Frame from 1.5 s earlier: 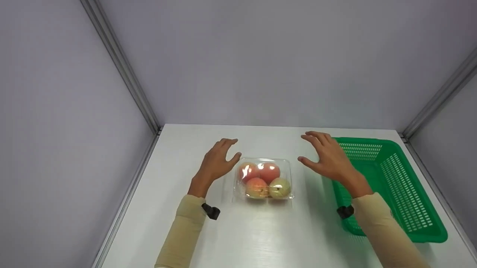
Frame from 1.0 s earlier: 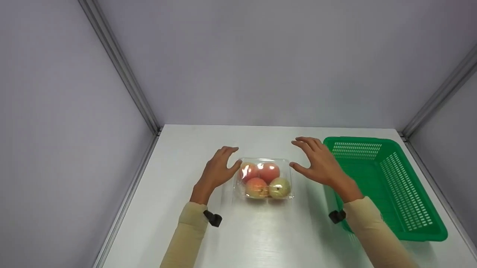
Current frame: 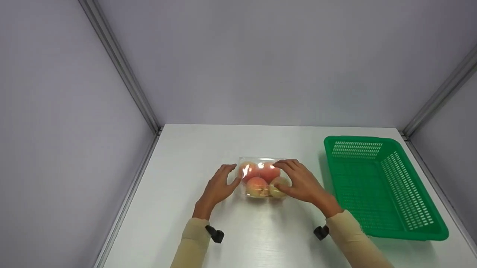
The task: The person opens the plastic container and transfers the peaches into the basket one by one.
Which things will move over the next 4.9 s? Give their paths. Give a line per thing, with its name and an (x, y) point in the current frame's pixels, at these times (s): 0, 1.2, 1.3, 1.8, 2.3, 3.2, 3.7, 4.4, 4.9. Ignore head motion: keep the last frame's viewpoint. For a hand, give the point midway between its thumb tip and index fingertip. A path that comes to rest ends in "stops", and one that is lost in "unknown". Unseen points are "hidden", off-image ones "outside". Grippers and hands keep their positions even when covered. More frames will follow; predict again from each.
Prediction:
left hand: (239, 170) (242, 181) stops
right hand: (274, 173) (268, 182) (267, 183) stops

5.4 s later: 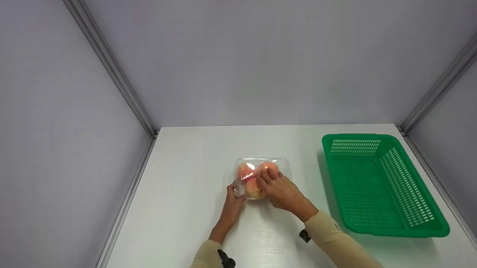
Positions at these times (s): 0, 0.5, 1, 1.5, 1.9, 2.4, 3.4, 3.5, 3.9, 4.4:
right hand: (263, 182) (263, 183) (263, 184) (263, 183) (263, 184) (264, 184) (263, 186) (263, 185) (263, 185) (266, 171)

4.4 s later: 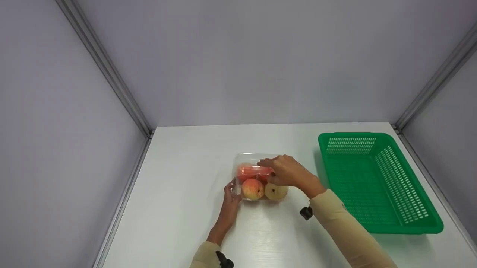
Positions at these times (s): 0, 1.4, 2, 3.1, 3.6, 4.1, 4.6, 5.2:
right hand: (263, 170) (262, 163) (264, 160) (268, 145) (269, 139) (270, 137) (268, 143) (266, 147)

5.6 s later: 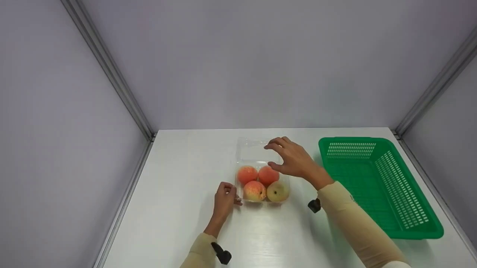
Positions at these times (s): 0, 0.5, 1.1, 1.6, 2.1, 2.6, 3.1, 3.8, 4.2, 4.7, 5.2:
right hand: (267, 155) (267, 162) (266, 168) (264, 171) stops

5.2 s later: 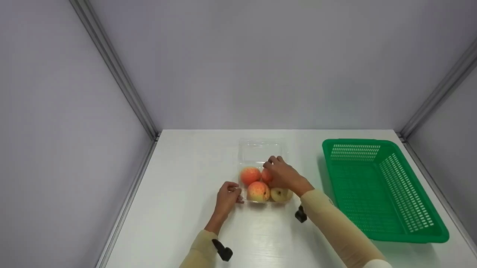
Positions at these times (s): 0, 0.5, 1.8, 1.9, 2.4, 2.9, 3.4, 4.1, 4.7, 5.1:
orange-red peach: (268, 176) (268, 175) (268, 172) (268, 172) (268, 172) (268, 171) (269, 169) (271, 167) (275, 166) (277, 164)
right hand: (267, 175) (266, 174) (266, 172) (265, 172) (265, 172) (267, 171) (268, 170) (270, 168) (273, 166) (275, 164)

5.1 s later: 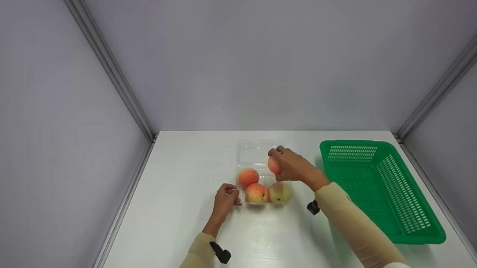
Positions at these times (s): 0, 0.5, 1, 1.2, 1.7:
orange-red peach: (275, 165) (278, 163) (283, 162) (285, 161) (291, 160)
right hand: (273, 166) (276, 164) (281, 163) (282, 163) (289, 161)

